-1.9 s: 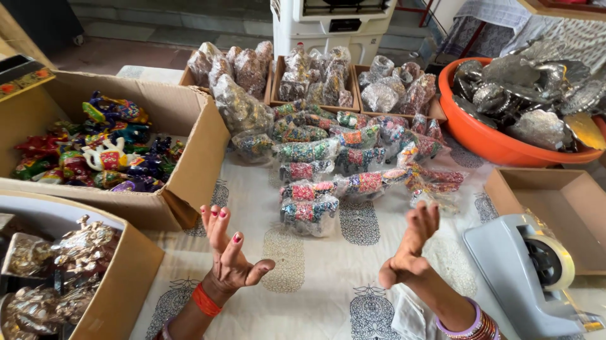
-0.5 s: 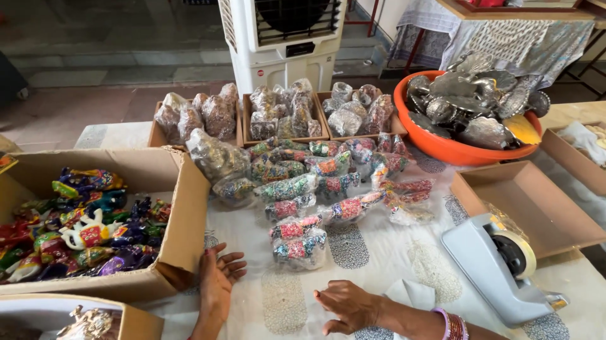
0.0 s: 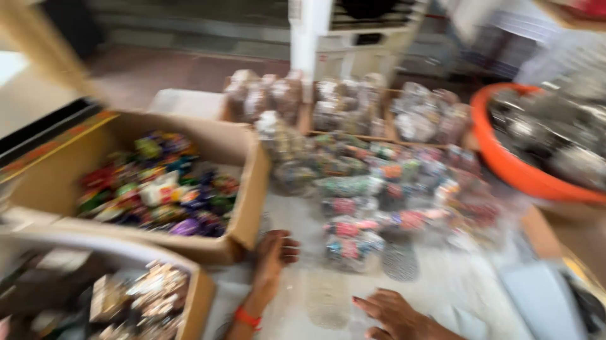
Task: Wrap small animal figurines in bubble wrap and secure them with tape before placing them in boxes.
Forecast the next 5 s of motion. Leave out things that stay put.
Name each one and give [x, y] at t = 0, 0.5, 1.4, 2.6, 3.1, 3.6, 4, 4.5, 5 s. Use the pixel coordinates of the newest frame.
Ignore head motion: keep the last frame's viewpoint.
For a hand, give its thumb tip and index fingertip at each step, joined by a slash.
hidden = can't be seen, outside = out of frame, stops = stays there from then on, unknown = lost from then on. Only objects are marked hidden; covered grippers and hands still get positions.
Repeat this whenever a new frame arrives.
dark blue figurine with orange and red saddle: [167, 146] [167, 146] [167, 146] [172, 149] [166, 172] [176, 167] [176, 167] [176, 167] hidden
left hand: [279, 236]/[287, 236] [292, 236]/[297, 238] [302, 254]/[302, 253] stops
right hand: [371, 327]/[359, 302] [317, 262]/[307, 254] [143, 217]/[134, 203] [143, 172]/[143, 172] [186, 175]/[169, 162] [218, 162]/[212, 164] [210, 154]/[213, 157] [129, 237]/[111, 225] [168, 167]/[165, 173]

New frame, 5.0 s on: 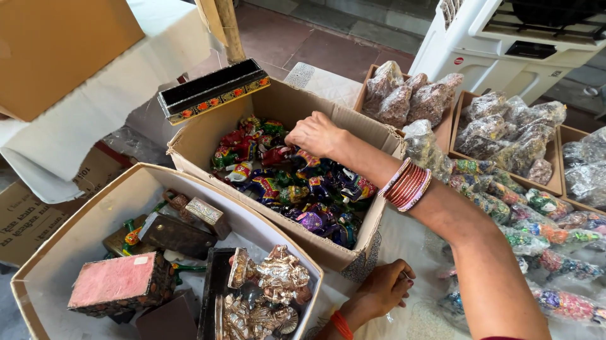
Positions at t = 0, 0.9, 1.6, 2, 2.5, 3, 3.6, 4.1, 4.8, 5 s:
blue camel figurine with green and yellow saddle: hidden hidden hidden hidden [278, 155] [279, 127] [291, 123] [300, 111] [296, 132] [296, 132]
left hand: [411, 283]/[410, 281] [406, 281]/[407, 276] [408, 281]/[409, 276] [409, 283]/[409, 278] [410, 280]/[409, 275] [412, 279]/[413, 269] [409, 278]/[410, 271] [409, 276]/[413, 270] [407, 276]/[408, 273] [410, 276]/[411, 267]
right hand: [301, 140]/[297, 145] [265, 197]/[240, 193] [261, 190]/[240, 198] [265, 193]/[249, 191] [277, 170]/[250, 150] [300, 120]/[294, 118] [301, 114]/[289, 113] [293, 110]/[284, 104] [285, 108]/[295, 98] [275, 111]/[266, 105]

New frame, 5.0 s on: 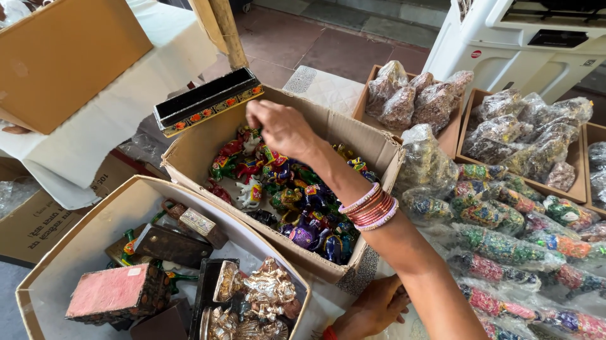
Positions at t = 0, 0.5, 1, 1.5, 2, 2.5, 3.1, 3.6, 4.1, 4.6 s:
blue camel figurine with green and yellow saddle: [275, 156] [275, 156] [275, 156] [275, 156] [275, 156] hidden hidden hidden [259, 142] [287, 181]
small white painted elephant figurine: [250, 193] [252, 188] [254, 184] [255, 182] [244, 173] [247, 181] [247, 181] [247, 181] hidden hidden
right hand: [266, 125]/[255, 120] [146, 220]/[104, 225] [141, 199]/[101, 198] [272, 218]/[240, 207] [265, 177]/[240, 177] [270, 142]/[252, 140] [292, 141]/[264, 135] [288, 125]/[263, 119] [281, 115]/[276, 93] [302, 140]/[298, 121]

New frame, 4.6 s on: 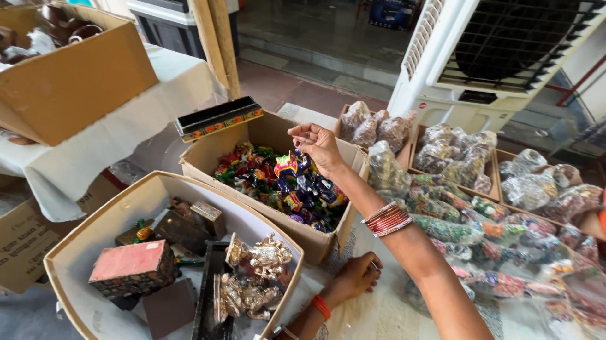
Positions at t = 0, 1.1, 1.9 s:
blue camel figurine with green and yellow saddle: [289, 166] [450, 324] [441, 331]
left hand: [379, 273]/[378, 270] [433, 324]/[435, 303] outside/[441, 318]
right hand: [295, 146]/[293, 132] [493, 313]/[514, 311] outside

